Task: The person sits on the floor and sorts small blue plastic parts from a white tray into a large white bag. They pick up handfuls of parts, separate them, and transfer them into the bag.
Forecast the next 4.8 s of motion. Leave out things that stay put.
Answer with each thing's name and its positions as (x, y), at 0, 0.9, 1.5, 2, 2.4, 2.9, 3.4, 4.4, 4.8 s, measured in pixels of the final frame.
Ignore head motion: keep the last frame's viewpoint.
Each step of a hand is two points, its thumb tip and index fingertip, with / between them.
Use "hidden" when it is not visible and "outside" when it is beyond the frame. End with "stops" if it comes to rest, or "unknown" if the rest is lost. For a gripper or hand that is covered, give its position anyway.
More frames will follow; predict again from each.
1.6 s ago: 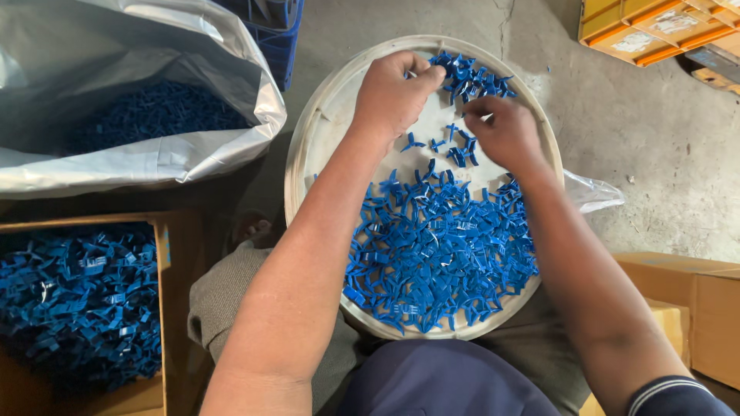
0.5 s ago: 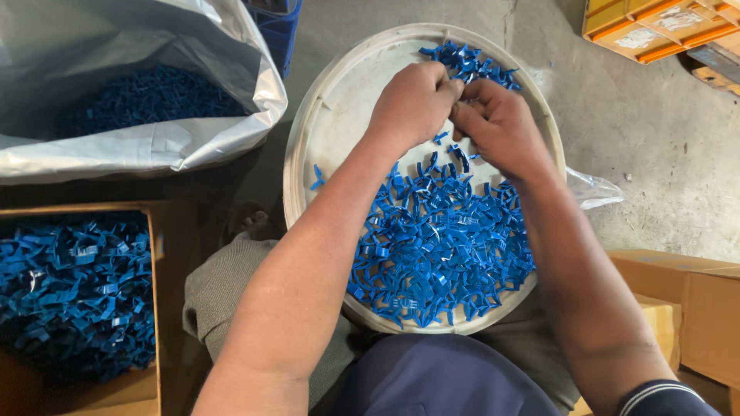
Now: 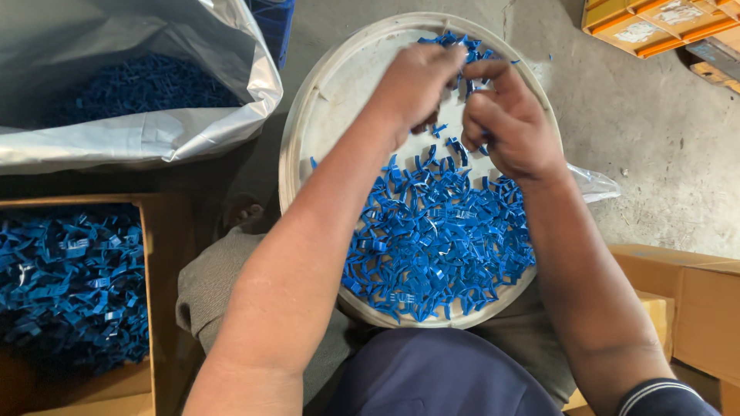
handful of small blue plastic parts: hidden hidden hidden (404, 77) (406, 68) (380, 33) (377, 10) (394, 26) (398, 28)
left hand: (464, 44)/(464, 72) (435, 26)/(430, 47) (442, 22)/(435, 56) (427, 7)/(414, 34) outside/(419, 24) outside outside/(405, 7) (430, 10)/(419, 32) (437, 20)/(422, 32)
right hand: (479, 103)/(473, 82) (452, 133)/(457, 129) (455, 93)/(473, 87) (401, 171)/(407, 166) (452, 89)/(470, 40) (475, 89)/(477, 78) (427, 112)/(437, 106) (431, 84)/(444, 77) (428, 100)/(436, 93)

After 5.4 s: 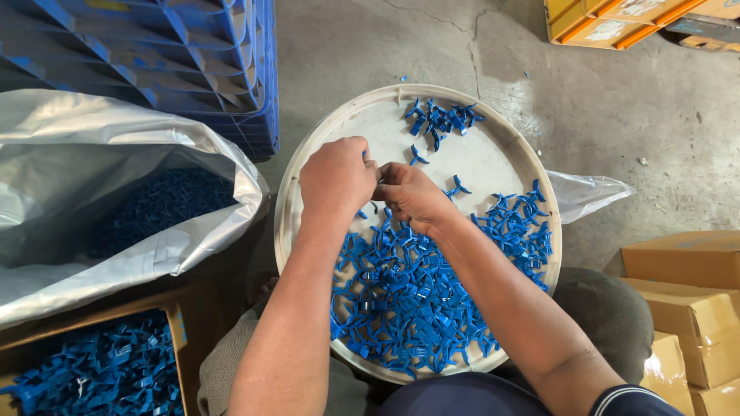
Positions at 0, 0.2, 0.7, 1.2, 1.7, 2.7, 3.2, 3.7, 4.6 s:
handful of small blue plastic parts: (365, 156) (366, 153) (372, 167) (344, 148) (345, 157) stops
left hand: (369, 166)/(363, 165) (377, 161)/(368, 159) (365, 107)/(387, 139) (323, 100)/(345, 118) (346, 105)/(349, 114) (356, 104)/(351, 128) (349, 106)/(345, 127) (350, 101)/(348, 124) (355, 110)/(351, 128)
right hand: (369, 193)/(372, 185) (384, 194)/(383, 189) (440, 96)/(419, 111) (420, 151)/(427, 119) (473, 157)/(470, 152) (433, 136)/(438, 118) (415, 116)/(413, 109) (399, 174)/(391, 155) (433, 122)/(428, 133)

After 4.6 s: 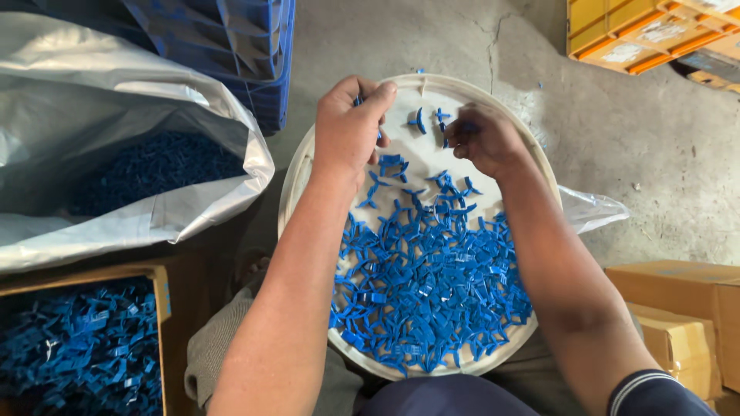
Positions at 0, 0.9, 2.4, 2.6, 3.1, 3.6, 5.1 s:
handful of small blue plastic parts: (376, 129) (412, 138) hidden (247, 24) hidden hidden hidden
small clear plastic bag: (591, 209) (591, 209) (591, 209) (591, 209) (541, 233) (501, 207) (513, 204)
left hand: (393, 84)/(385, 103) (420, 141)/(405, 143) (336, 73)/(280, 23) (301, 19)/(266, 3) (341, 202)/(332, 189) (305, 272)/(300, 267) (341, 251)/(335, 241)
right hand: (461, 113)/(453, 124) (406, 185)/(403, 192) (256, 81)/(220, 79) (410, 171)/(403, 168) (511, 231)/(530, 219) (446, 227)/(441, 221) (487, 213)/(504, 195)

